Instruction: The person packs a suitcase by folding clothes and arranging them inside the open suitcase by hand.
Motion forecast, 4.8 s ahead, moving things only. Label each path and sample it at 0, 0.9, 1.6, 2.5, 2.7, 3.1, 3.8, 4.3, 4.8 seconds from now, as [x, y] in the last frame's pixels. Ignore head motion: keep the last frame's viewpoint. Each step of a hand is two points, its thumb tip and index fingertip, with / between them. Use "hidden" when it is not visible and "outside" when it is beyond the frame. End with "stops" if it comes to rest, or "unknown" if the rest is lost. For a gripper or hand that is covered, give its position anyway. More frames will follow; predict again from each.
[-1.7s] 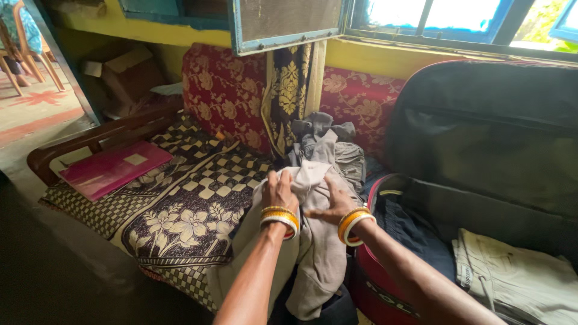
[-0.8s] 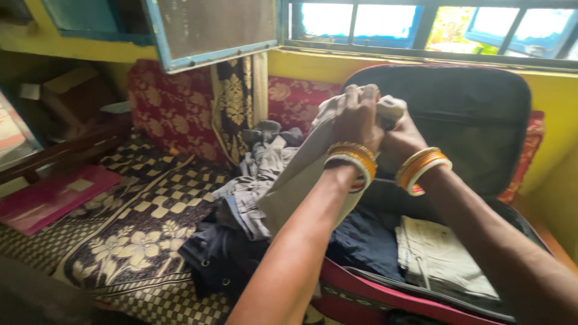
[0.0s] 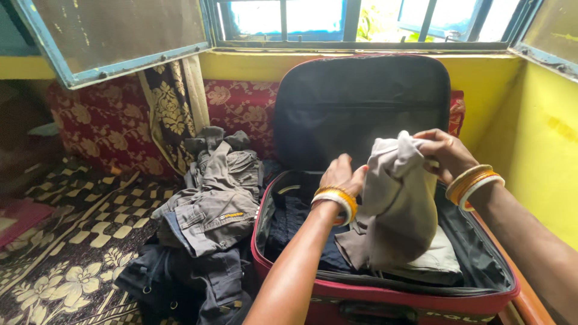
light grey trousers: [397, 200] [377, 234] [361, 208] [384, 161] [382, 209] [370, 225] [350, 227] [366, 224] [376, 225]
left hand: [364, 163]/[347, 157] [349, 199]/[340, 208] [359, 173]/[335, 157] [310, 123]/[307, 105] [309, 154]/[307, 136] [320, 150]/[318, 150] [308, 184]/[299, 181] [365, 234]/[348, 190] [352, 210]/[334, 195]
right hand: [419, 150]/[414, 139] [381, 197]/[376, 194] [380, 181]/[383, 178] [498, 103]/[487, 98] [437, 154]/[433, 153] [415, 209]/[416, 198] [382, 217]/[382, 212] [395, 190]/[399, 186] [405, 200]/[402, 197]

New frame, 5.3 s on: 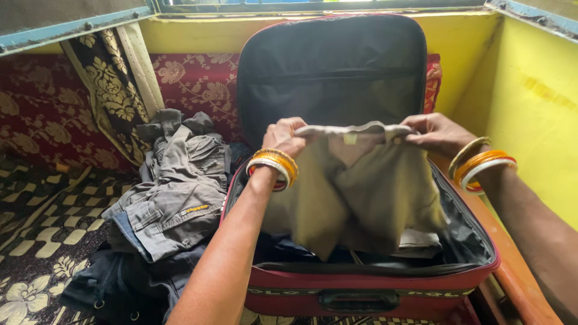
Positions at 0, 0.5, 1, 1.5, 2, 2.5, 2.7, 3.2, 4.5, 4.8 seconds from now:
light grey trousers: [354, 190] [362, 183] [349, 201] [324, 171] [340, 187] [349, 177] [350, 173] [355, 147] [351, 201] [348, 209]
left hand: [307, 135]/[307, 132] [328, 122]/[323, 140] [339, 125]/[332, 138] [310, 92]/[310, 85] [348, 134]/[362, 122] [340, 179]/[332, 166] [317, 185]/[317, 176] [295, 137]/[295, 128] [297, 159]/[299, 156] [301, 167]/[306, 163]
right hand: [404, 136]/[397, 135] [372, 125]/[373, 135] [346, 137]/[337, 144] [364, 227]/[344, 212] [357, 146]/[352, 106] [364, 122]/[364, 108] [370, 114]/[371, 101] [414, 72]/[415, 66] [413, 154]/[417, 150] [401, 192]/[417, 163]

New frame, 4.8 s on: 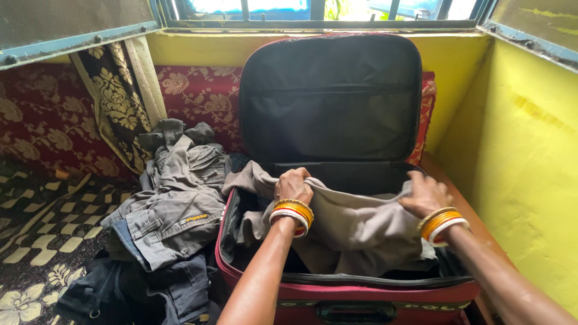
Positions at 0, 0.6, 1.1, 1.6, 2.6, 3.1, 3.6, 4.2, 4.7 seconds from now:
light grey trousers: [348, 221] [337, 222] [343, 226] [347, 235] [353, 219] [361, 203] [360, 202] [369, 194] [372, 196]
left hand: [302, 180]/[307, 176] [312, 183]/[314, 180] [301, 202]/[305, 195] [321, 222]/[334, 211] [292, 185]/[294, 182] [281, 176]/[278, 172] [337, 192]/[296, 167] [309, 165]/[303, 155] [292, 190]/[291, 170]
right hand: [400, 205]/[414, 177] [343, 188]/[348, 186] [358, 181]/[362, 180] [359, 207]/[344, 206] [373, 168]/[366, 167] [380, 138]/[380, 142] [356, 135]/[360, 140] [385, 123]/[385, 129] [390, 121]/[387, 126]

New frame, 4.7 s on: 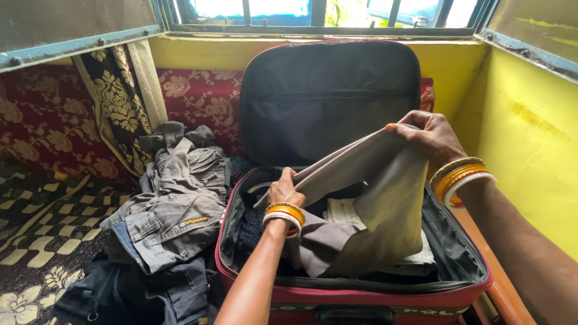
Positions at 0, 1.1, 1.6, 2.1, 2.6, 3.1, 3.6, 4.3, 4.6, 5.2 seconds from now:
light grey trousers: [375, 200] [366, 208] [365, 212] [366, 207] [369, 211] [361, 205] [357, 209] [348, 226] [353, 213] [358, 194]
left hand: [295, 193]/[294, 173] [287, 195]/[283, 184] [335, 202]/[320, 175] [308, 193]/[303, 188] [327, 185]/[321, 179] [307, 136]/[306, 134] [308, 130]/[308, 127] [326, 135]/[329, 126] [337, 132]/[326, 121] [334, 159]/[316, 151]
right hand: [394, 127]/[391, 132] [387, 131]/[385, 135] [372, 135]/[371, 139] [383, 134]/[382, 138] [377, 136]/[377, 140] [370, 157]/[371, 154] [376, 166]/[372, 156] [331, 188]/[330, 173] [358, 177]/[346, 173] [364, 157]/[357, 156]

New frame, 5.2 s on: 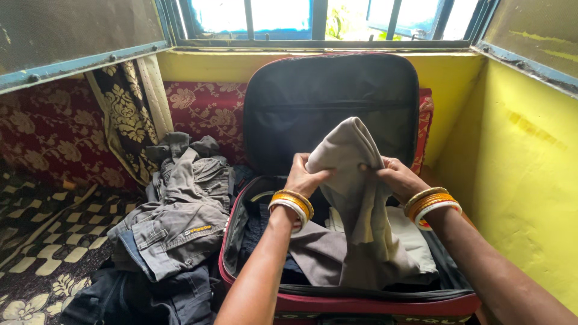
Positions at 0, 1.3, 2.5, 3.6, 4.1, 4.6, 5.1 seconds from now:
light grey trousers: [357, 203] [354, 210] [305, 157] [360, 224] [358, 239] [352, 239] [351, 241]
left hand: [333, 170]/[316, 162] [283, 137]/[285, 150] [238, 113]/[237, 116] [314, 201]/[336, 196] [319, 226]/[337, 225] [329, 243]/[331, 249] [325, 229]/[330, 243]
right hand: [362, 167]/[356, 167] [402, 176]/[400, 167] [340, 117]/[321, 122] [418, 201]/[410, 200] [428, 217]/[422, 214] [373, 253]/[368, 218] [368, 241]/[364, 232]

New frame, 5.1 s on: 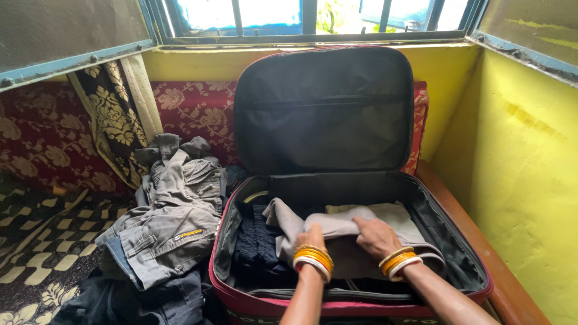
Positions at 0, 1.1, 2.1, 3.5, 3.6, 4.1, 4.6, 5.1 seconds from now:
light grey trousers: [345, 239] [352, 236] [340, 246] [337, 243] [337, 243] [336, 245] [333, 243] [340, 243]
left hand: [319, 228]/[324, 242] [287, 193]/[280, 186] [267, 234]/[252, 216] [275, 213]/[272, 194] [307, 215]/[289, 196] [330, 264]/[326, 231] [338, 253]/[324, 228] [355, 256]/[347, 234]
right hand: [363, 239]/[358, 230] [331, 246]/[330, 237] [330, 258]/[333, 251] [329, 243]/[325, 225] [330, 259]/[325, 234] [379, 223]/[386, 215] [384, 231]/[388, 229] [405, 250]/[405, 221]

